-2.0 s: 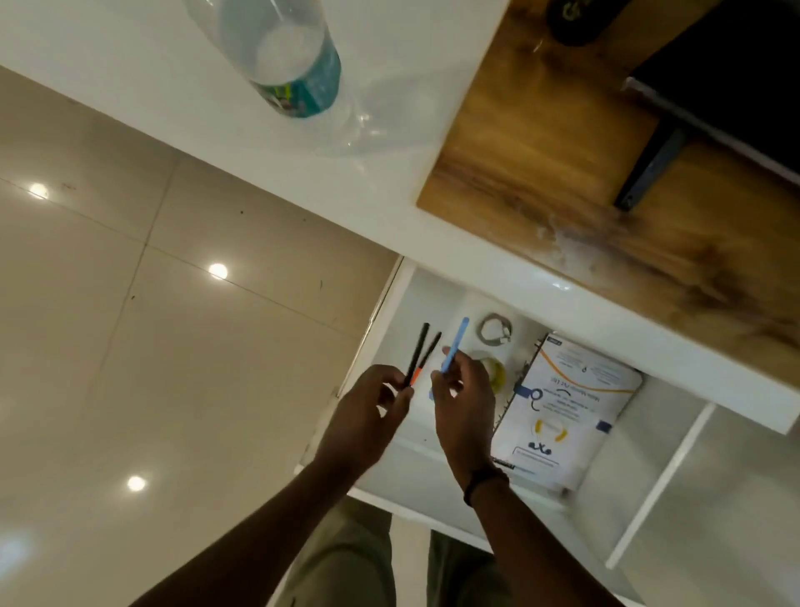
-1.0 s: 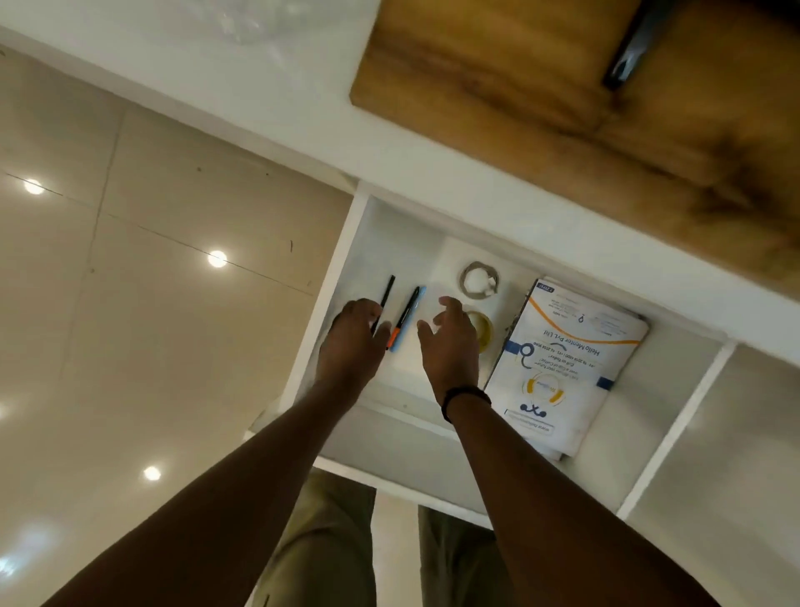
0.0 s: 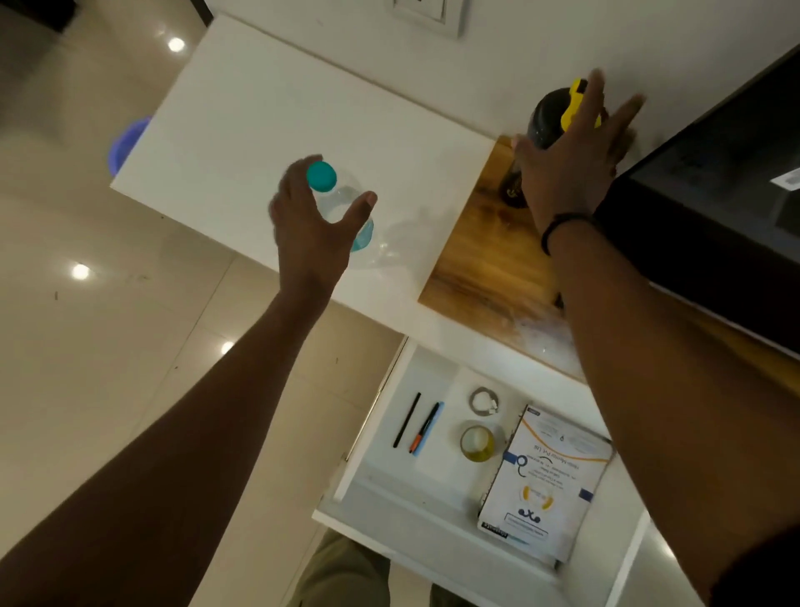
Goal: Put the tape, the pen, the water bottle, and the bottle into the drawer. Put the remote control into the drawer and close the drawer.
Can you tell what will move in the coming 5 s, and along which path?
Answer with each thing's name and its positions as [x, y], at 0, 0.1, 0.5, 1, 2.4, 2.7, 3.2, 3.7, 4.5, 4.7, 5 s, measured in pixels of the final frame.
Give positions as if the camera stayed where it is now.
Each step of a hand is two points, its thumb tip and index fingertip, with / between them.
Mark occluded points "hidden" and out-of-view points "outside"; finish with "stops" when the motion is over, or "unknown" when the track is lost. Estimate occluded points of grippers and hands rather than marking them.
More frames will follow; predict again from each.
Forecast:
clear water bottle with teal cap: [342, 210] [348, 217] [356, 334] [422, 436] [392, 404] [400, 408] stops
black shaker bottle with yellow cap: [548, 135] [547, 139] [539, 324] [489, 509] [480, 504] [485, 510] stops
left hand: [371, 194]/[314, 159] [375, 212]/[329, 176] [394, 367]/[357, 324] [454, 473]/[442, 432] [401, 434]/[402, 407] [425, 463]/[421, 440] outside outside outside outside outside
right hand: [519, 142]/[594, 84] [523, 154]/[579, 101] [513, 372]/[589, 321] [469, 537]/[505, 502] [461, 532]/[501, 493] [491, 542]/[534, 509] outside outside outside outside outside

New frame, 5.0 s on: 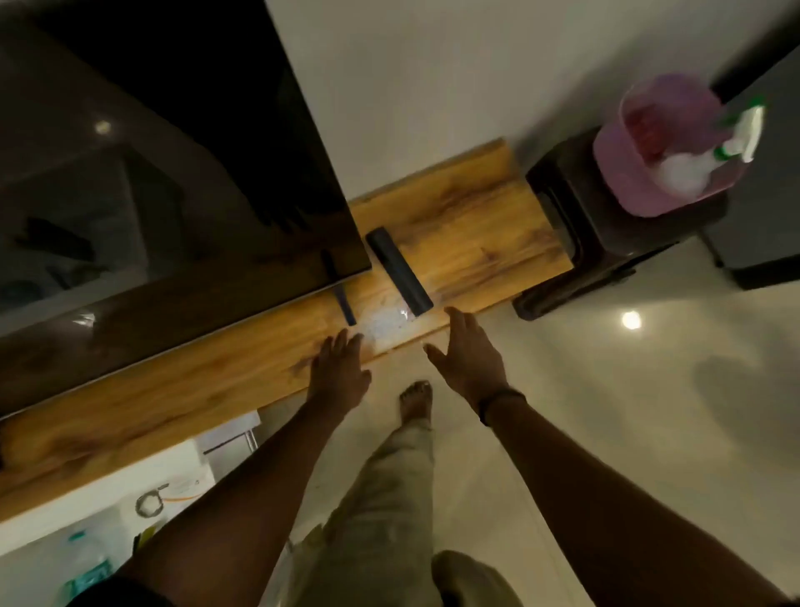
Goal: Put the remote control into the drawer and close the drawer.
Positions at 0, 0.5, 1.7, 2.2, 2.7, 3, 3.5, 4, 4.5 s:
black remote control: [399, 272] [396, 262] outside [174, 547] [173, 540] [141, 580] [141, 580] [141, 580] hidden
white drawer: [112, 544] [112, 544] [112, 544] [112, 544] [112, 544] [112, 544] [130, 569] [129, 523] [137, 488]
left hand: [368, 368]/[356, 331] [347, 366]/[337, 329] outside outside outside outside outside outside outside/[3, 554]
right hand: [427, 346]/[448, 310] [405, 294]/[416, 279] outside [186, 583]/[205, 564] [189, 568]/[210, 544] outside outside [155, 564]/[175, 555] [117, 491]/[149, 489]

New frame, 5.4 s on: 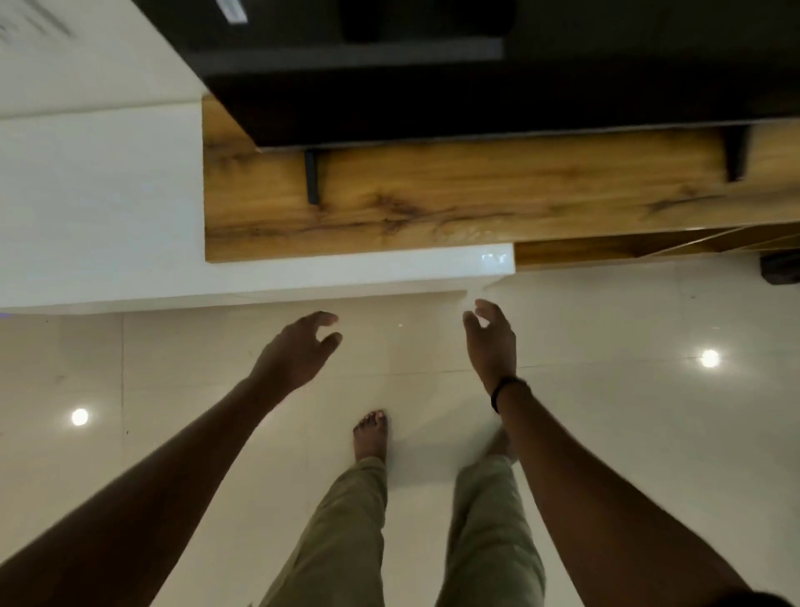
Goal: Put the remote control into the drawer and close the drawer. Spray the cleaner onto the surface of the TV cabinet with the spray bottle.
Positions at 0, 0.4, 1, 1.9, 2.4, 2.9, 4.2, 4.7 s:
left hand: [337, 334]/[334, 318] [754, 314]/[735, 286] outside outside outside outside outside outside
right hand: [468, 313]/[472, 308] outside outside outside outside outside unknown

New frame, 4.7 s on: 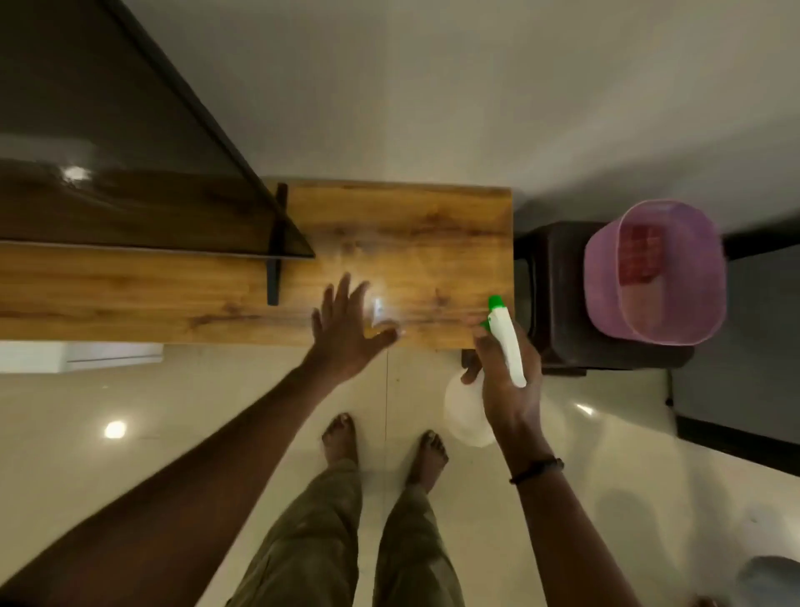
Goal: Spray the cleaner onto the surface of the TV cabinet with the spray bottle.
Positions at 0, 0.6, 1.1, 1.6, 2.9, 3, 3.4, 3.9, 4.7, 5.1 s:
white spray bottle with green nozzle: [485, 382] [481, 340] [482, 380] [483, 425] [398, 370] [395, 383] [396, 424] [366, 418] [332, 410] [328, 451]
left hand: [404, 331]/[364, 280] [402, 330]/[344, 271] [404, 327]/[349, 271] [403, 329]/[349, 272] [318, 371]/[299, 341] [329, 391]/[318, 372] [320, 391]/[316, 376] [279, 453]/[283, 454] [291, 295]/[260, 286] [281, 295]/[257, 280]
right hand: [475, 325]/[470, 325] [483, 294]/[478, 306] [482, 333]/[478, 345] [484, 380]/[477, 391] [392, 325]/[388, 338] [391, 341]/[387, 356] [392, 381]/[387, 395] [356, 376]/[355, 392] [319, 374]/[322, 391] [318, 416]/[314, 433]

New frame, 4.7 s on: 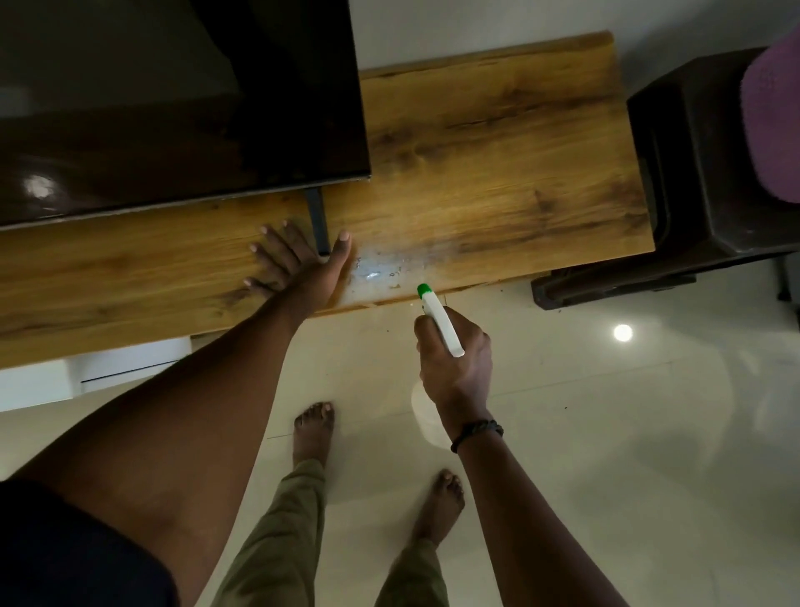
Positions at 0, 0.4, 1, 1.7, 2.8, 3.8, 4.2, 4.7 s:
white spray bottle with green nozzle: [439, 373] [441, 434] [277, 399] [308, 412] [111, 438] outside outside outside
left hand: [350, 229]/[297, 236] [337, 231]/[293, 226] [161, 300]/[97, 250] [234, 377]/[243, 361] [125, 269]/[107, 252] outside [34, 378]/[37, 372] [29, 402]/[48, 383]
right hand: [426, 324]/[433, 347] [433, 382]/[435, 406] [262, 346]/[270, 367] [305, 357]/[309, 378] [108, 376]/[114, 392] outside outside outside

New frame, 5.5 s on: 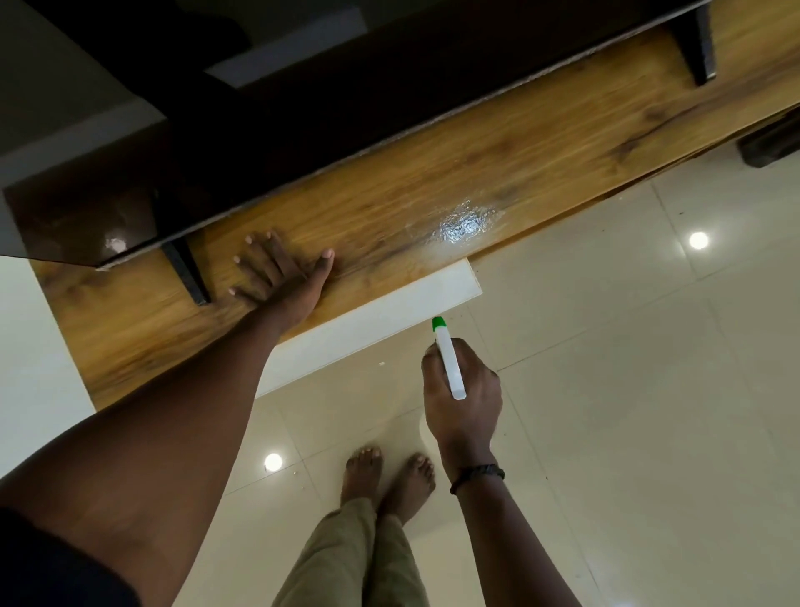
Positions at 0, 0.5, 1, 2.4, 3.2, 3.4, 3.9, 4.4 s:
white spray bottle with green nozzle: [448, 403] [413, 364] [427, 461] [267, 429] [143, 552] [106, 538] [112, 554] [49, 563]
left hand: [337, 251]/[278, 237] [329, 246]/[274, 238] [332, 247]/[277, 236] [136, 378]/[113, 306] [161, 380]/[113, 305] [165, 378]/[113, 305] [170, 373]/[108, 303] [96, 383]/[87, 320]
right hand: [434, 353]/[437, 373] [396, 314]/[401, 336] [421, 412]/[422, 432] [264, 382]/[272, 399] [154, 498]/[146, 523] [112, 481]/[103, 501] [123, 498]/[117, 514] [61, 508]/[62, 523]

